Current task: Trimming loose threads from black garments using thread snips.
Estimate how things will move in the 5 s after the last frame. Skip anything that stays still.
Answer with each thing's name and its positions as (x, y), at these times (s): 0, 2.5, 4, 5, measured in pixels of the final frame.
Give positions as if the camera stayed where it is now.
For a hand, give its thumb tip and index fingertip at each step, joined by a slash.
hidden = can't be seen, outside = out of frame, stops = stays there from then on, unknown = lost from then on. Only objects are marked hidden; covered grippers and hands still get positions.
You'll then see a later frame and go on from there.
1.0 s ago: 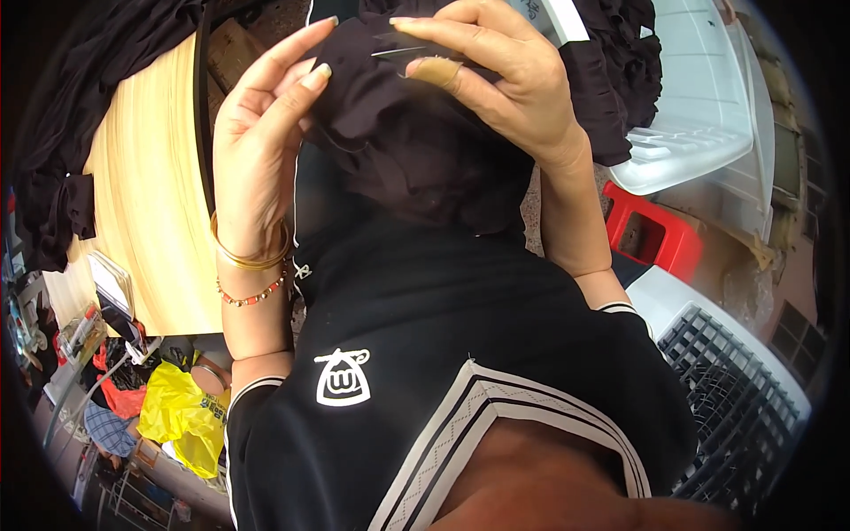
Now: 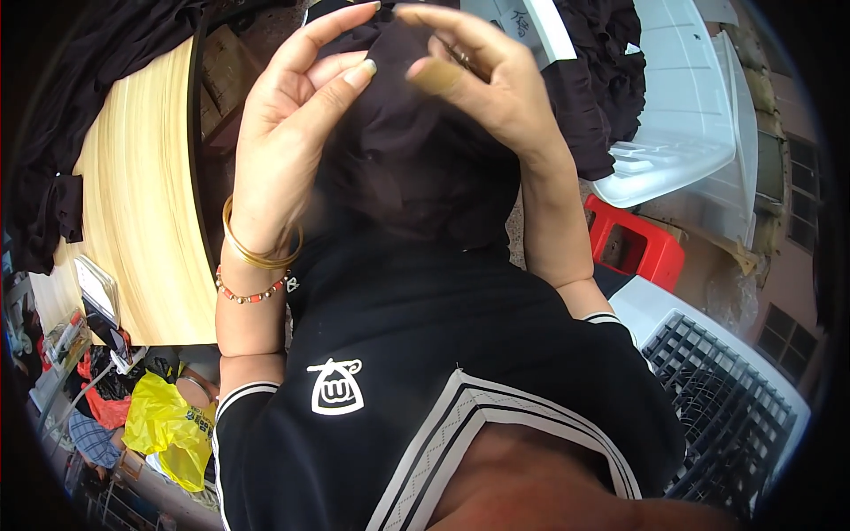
thread snips: (449, 48) hidden (410, 94) (455, 102)
dark purple-black garment: (412, 133) (159, 23) (169, 57) (169, 57)
dark purple-black garment: hidden (436, 126) (381, 138) (392, 113)
left hand: (366, 69)/(368, 10) (139, 57)/(155, 50) (301, 151)/(303, 150) (321, 73)/(339, 59)
right hand: (410, 71)/(409, 40) (538, 75)/(554, 43) (398, 110)/(405, 93) (435, 139)/(427, 85)

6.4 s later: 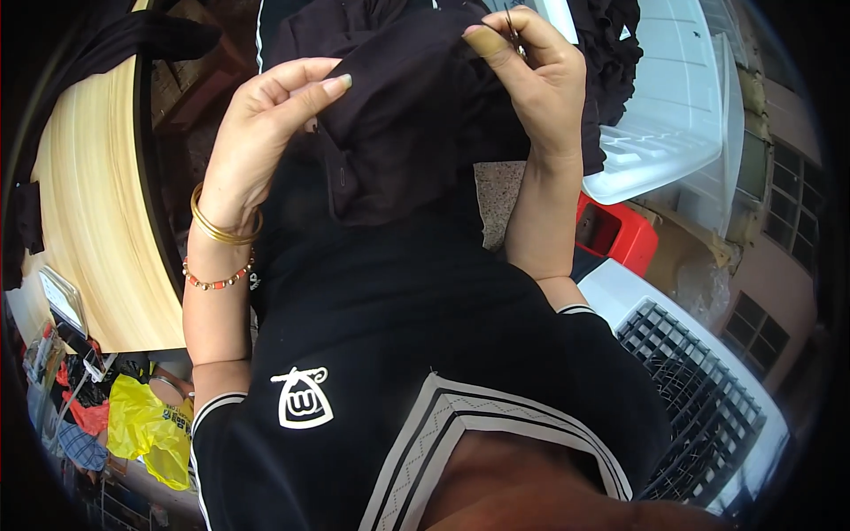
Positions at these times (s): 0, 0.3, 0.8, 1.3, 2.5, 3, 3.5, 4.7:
thread snips: (514, 36) (443, 62) (397, 74) (438, 66) (388, 87) (492, 80) (583, 89) (492, 75)
dark purple-black garment: (398, 113) (384, 126) (383, 132) (384, 136) (382, 144) (160, 63) (93, 57) (77, 70)
dark purple-black garment: hidden hidden hidden hidden hidden (385, 139) (385, 139) (357, 80)
left hand: (338, 87)/(347, 72) (331, 85)/(343, 68) (336, 78)/(351, 66) (351, 85)/(356, 71) (341, 102)/(360, 88) unknown
right hand: (485, 47)/(500, 52) (423, 86)/(418, 41) (395, 94)/(382, 56) (384, 75)/(394, 69) (400, 97)/(392, 60) (594, 47)/(628, 15) (549, 59)/(576, 35) (472, 78)/(485, 50)

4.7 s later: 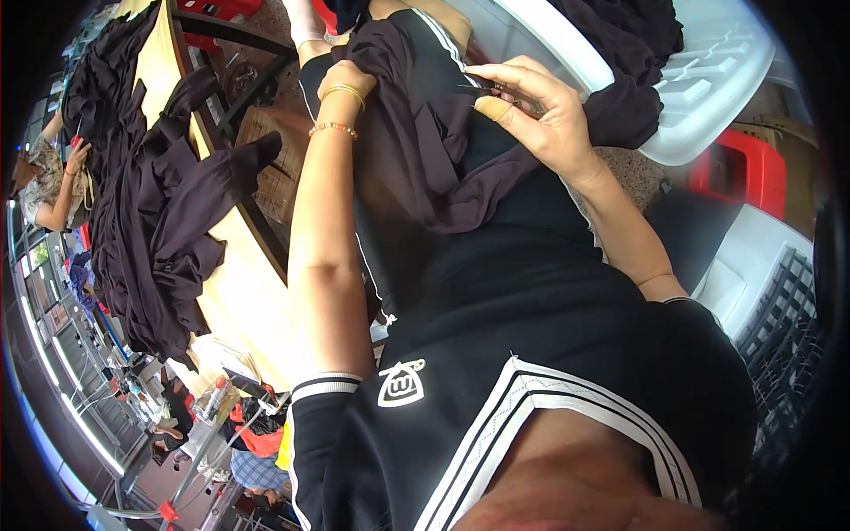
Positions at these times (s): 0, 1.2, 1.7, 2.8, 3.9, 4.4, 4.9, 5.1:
thread snips: (494, 94) (398, 164) (385, 180) (390, 177) (386, 173) (425, 149) (474, 123) (502, 112)
dark purple-black garment: (412, 139) (397, 203) (403, 202) (414, 203) (414, 200) (274, 234) (213, 254) (201, 266)
left hand: (370, 76)/(349, 75) (352, 181)/(340, 135) (343, 189)/(341, 145) (376, 197)/(378, 175) (373, 192)/(381, 168) unknown
right hand: (481, 107)/(472, 76) (399, 163)/(366, 137) (400, 168)/(370, 170) (404, 177)/(375, 164) (395, 171)/(373, 162) (463, 107)/(441, 46) (446, 136)/(431, 96) (477, 131)/(463, 92)

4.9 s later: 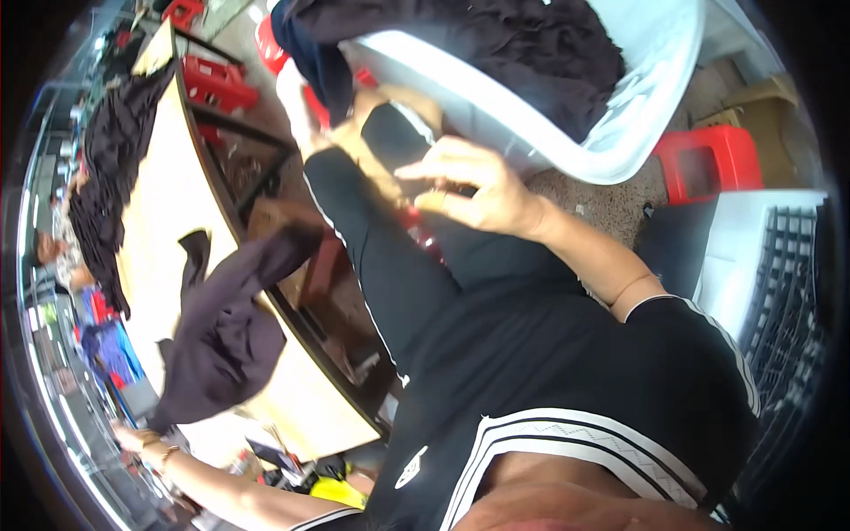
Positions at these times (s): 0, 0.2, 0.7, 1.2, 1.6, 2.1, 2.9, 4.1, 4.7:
thread snips: (445, 187) (464, 175) (548, 132) (555, 126) (573, 126) (581, 127) (579, 111) (509, 168) (455, 184)
dark purple-black garment: (226, 332) (217, 338) (215, 309) (212, 337) stops
dark purple-black garment: (352, 16) (352, 16) (352, 16) (361, 4) (450, 2) (469, 132) stops
navy blue garment: (312, 60) (312, 60) (312, 60) (312, 60) (312, 60) outside (268, 95) (395, 234) (413, 232)
left hand: (110, 397)/(116, 399) (179, 320)/(179, 319) (172, 256)/(151, 257) (322, 13)/outside (455, 63)/(470, 61) (333, 15)/outside (211, 198)/(172, 198) (455, 261)/(472, 250) (341, 193)/(326, 203)
right hand: (426, 202)/(410, 172) (449, 194)/(433, 165) (537, 143)/(533, 113) (550, 138)/(544, 106) (564, 142)/(562, 106) (569, 142)/(565, 107) (565, 121)/(561, 93) (484, 179)/(475, 151) (447, 200)/(432, 177)

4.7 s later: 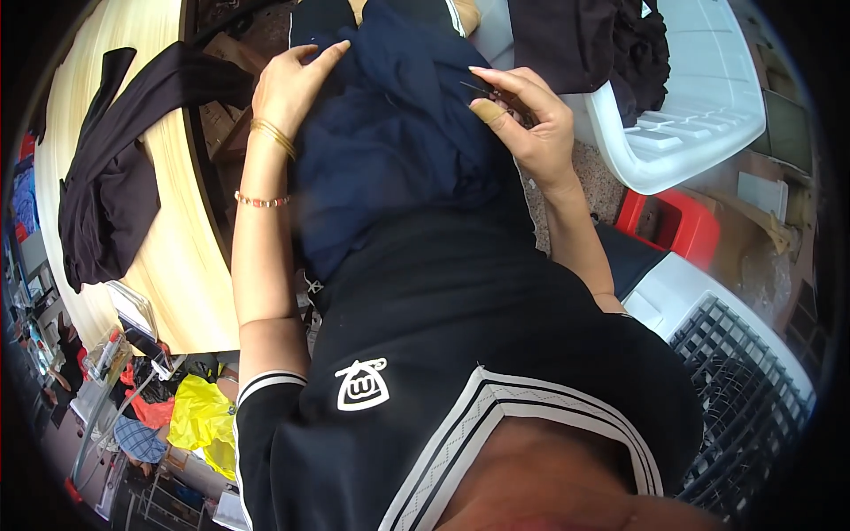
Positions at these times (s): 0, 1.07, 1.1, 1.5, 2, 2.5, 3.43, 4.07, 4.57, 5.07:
thread snips: (494, 97) (524, 51) (516, 52) (478, 86) (501, 99) (523, 131) (546, 96) hidden hidden hidden
navy blue garment: (392, 126) (421, 135) (421, 133) (408, 123) (415, 125) (408, 140) (408, 139) (552, 71) outside (132, 406)
left hand: (342, 46)/(314, 55) (394, 112)/(409, 89) (389, 110)/(406, 86) (374, 93)/(391, 65) (371, 133)/(396, 100) (320, 154)/(317, 120) (349, 177)/(351, 134) (477, 191)/outside (490, 213)/(470, 106) (63, 440)/(42, 379)
right hand: (473, 108)/(475, 76) (473, 54)/(493, 58) (469, 56)/(489, 57) (453, 105)/(455, 53) (453, 107)/(464, 85) (495, 106)/(501, 99) (502, 78)/(523, 69) (692, 14)/outside unknown

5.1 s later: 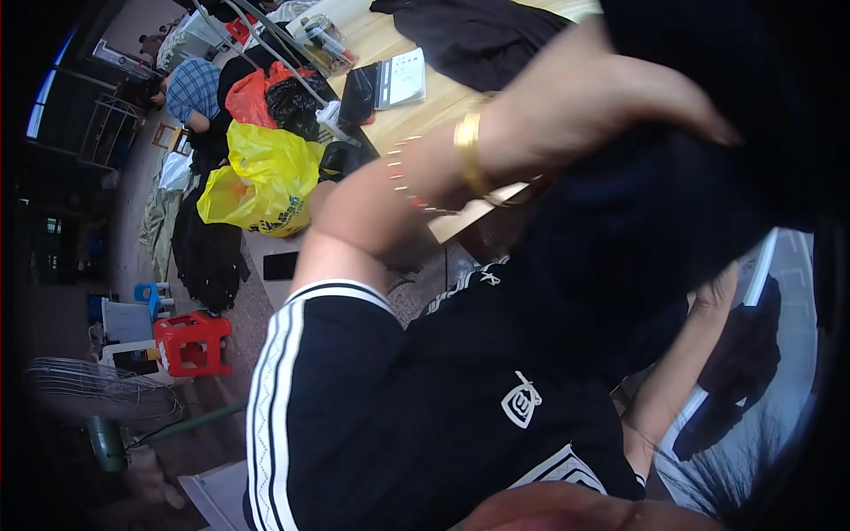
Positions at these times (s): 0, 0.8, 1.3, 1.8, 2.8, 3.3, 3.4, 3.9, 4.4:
thread snips: hidden hidden hidden hidden hidden (679, 359) (669, 347) (726, 435) (621, 389)
navy blue garment: (664, 199) (207, 144) (371, 42) outside hidden hidden hidden hidden hidden
navy blue garment: (644, 302) (644, 302) (644, 302) (644, 302) (644, 302) (644, 302) (639, 307) (656, 329) (636, 317)
left hand: (679, 130)/(683, 122) (128, 149)/(132, 106) outside outside (630, 119)/(641, 128) (649, 286)/(654, 262) (636, 294)/(647, 276) (576, 274)/(595, 283) (658, 283)/(661, 281)
right hand: (718, 220)/(705, 205) (715, 208)/(707, 192) (722, 257)/(714, 245) (715, 301)/(708, 290) (710, 330)/(704, 316) (665, 341)/(683, 334) (662, 343)/(677, 337) (715, 430)/(722, 417) (600, 388)/(606, 380)

